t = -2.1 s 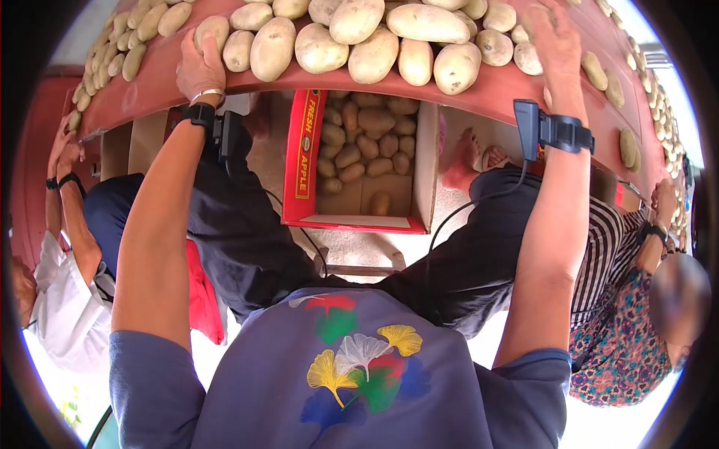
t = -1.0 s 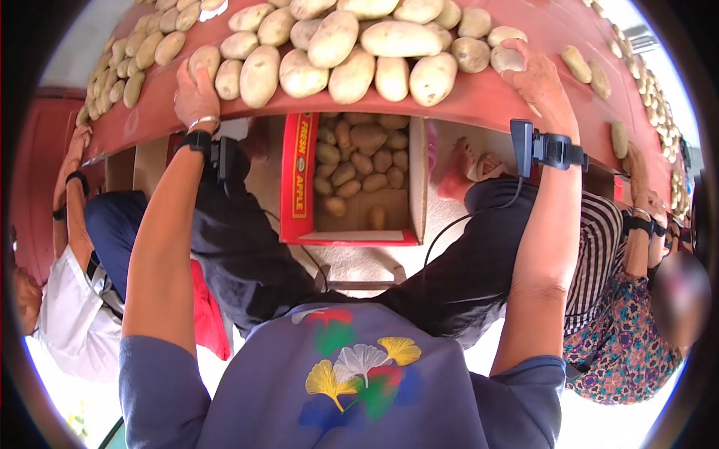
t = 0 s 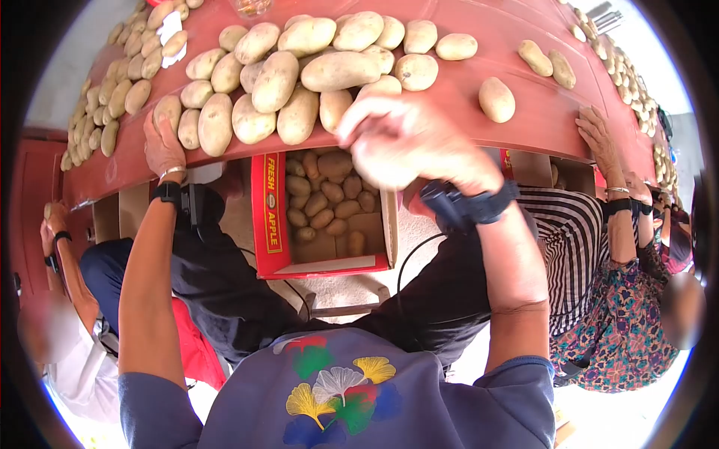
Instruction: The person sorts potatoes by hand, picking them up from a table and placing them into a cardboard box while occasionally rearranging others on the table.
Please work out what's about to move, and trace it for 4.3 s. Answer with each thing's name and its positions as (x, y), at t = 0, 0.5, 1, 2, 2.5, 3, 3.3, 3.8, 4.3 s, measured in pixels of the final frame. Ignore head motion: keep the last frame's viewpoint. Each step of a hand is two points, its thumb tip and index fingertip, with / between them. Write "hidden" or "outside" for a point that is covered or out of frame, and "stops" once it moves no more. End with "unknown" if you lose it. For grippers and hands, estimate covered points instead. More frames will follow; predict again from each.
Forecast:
round speckled potato: (416, 72) (416, 72) (416, 72) (416, 72) (411, 69) (361, 122) (351, 208) hidden hidden
large long potato: (340, 71) (340, 71) (340, 71) (340, 71) (340, 71) (340, 71) (340, 71) (333, 68) (329, 57)
right hand: (360, 144)/(349, 138) (457, 32)/(467, 14) (443, 46)/(454, 24) (396, 60)/(392, 41) (417, 87)/(408, 52) (362, 141)/(342, 111) (351, 207)/(345, 199) (339, 78)/(326, 48) (332, 69)/(313, 36)

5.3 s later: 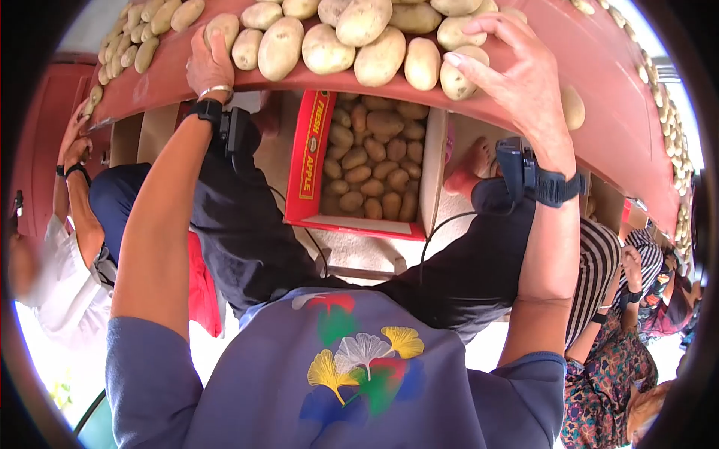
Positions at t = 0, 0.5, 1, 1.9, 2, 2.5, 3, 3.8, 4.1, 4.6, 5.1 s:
pale blemished potato: (463, 72) (492, 96) (421, 154) hidden hidden hidden hidden hidden hidden hidden hidden
small tan potato: (515, 18) (515, 18) (515, 18) (518, 57) (513, 60) (447, 121) hidden hidden hidden hidden hidden
tan oblong potato: (456, 4) (456, 4) (456, 4) (456, 4) (456, 4) (456, 4) outside (505, 10) (413, 124) hidden hidden
right hand: (453, 59)/(467, 38) (484, 87)/(486, 62) (436, 128)/(416, 94) (514, 34)/(530, 40) (503, 46)/(518, 53) (443, 136)/(445, 114) (465, 9)/outside outside (397, 111)/(386, 95) outside outside

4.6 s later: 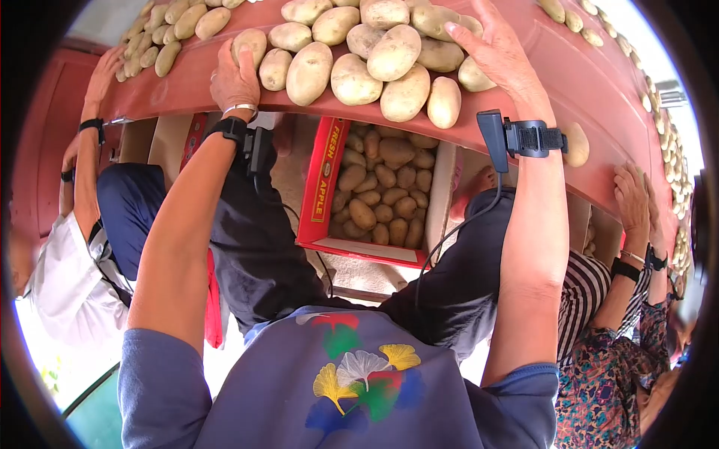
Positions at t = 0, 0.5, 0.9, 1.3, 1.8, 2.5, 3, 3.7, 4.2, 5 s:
large yellowish potato: (438, 21) (441, 20) (518, 70) (413, 172) hidden hidden hidden hidden hidden hidden
large oval potato: (394, 52) (394, 52) (394, 52) (394, 52) (388, 59) (396, 118) hidden hidden hidden hidden
pale roundish potato: (476, 74) (476, 74) (476, 74) (476, 74) (476, 74) (476, 74) (479, 76) (502, 97) (441, 213) hidden
pale narrow potato: (444, 102) (444, 102) (444, 102) (444, 102) (444, 102) (444, 102) (444, 102) (444, 102) (444, 102) (472, 134)
right hand: (452, 29)/outside (436, 36)/(445, 4) (552, 47)/(500, 37) (401, 142)/(391, 128) (380, 79)/(390, 30) (392, 138)/(373, 97) (484, 63)/(486, 48) (493, 111)/(498, 84) (445, 200)/(436, 179) (467, 147)/(463, 124)

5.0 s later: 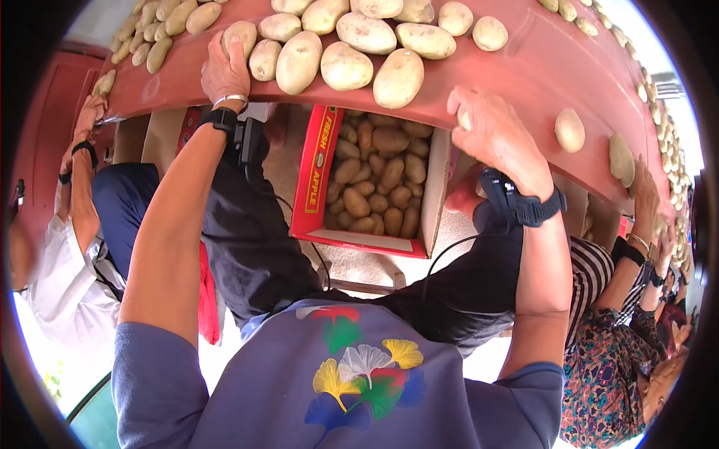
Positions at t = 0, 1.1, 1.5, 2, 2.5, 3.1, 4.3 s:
small round potato: (490, 34) (500, 66) (473, 143) hidden hidden hidden hidden
oblong spotted potato: (426, 40) (426, 40) (426, 40) (426, 40) (429, 44) (468, 119) hidden
small round potato: (455, 18) (455, 18) (455, 18) (455, 18) (455, 18) (455, 18) (453, 103)
right hand: (461, 130)/(456, 108) (487, 66)/(494, 50) (464, 161)/(462, 141) (452, 54)/(450, 30) (440, 60)/(436, 32) (470, 140)/(468, 111) (458, 118)/(444, 77)

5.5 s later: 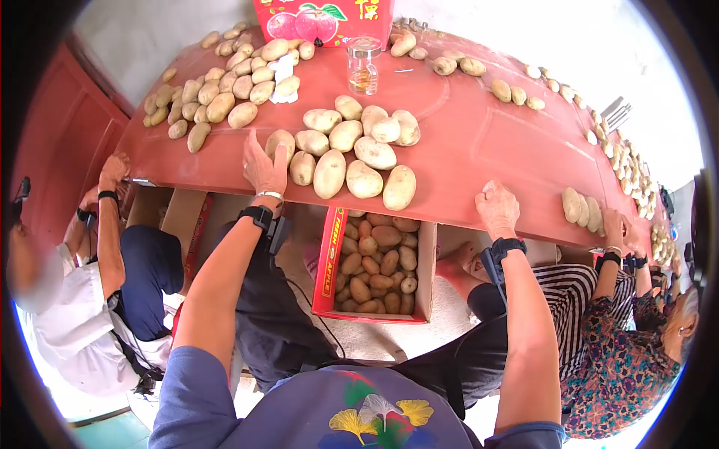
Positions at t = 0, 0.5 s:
left hand: (284, 141)/(261, 122) (401, 140)/(402, 119)

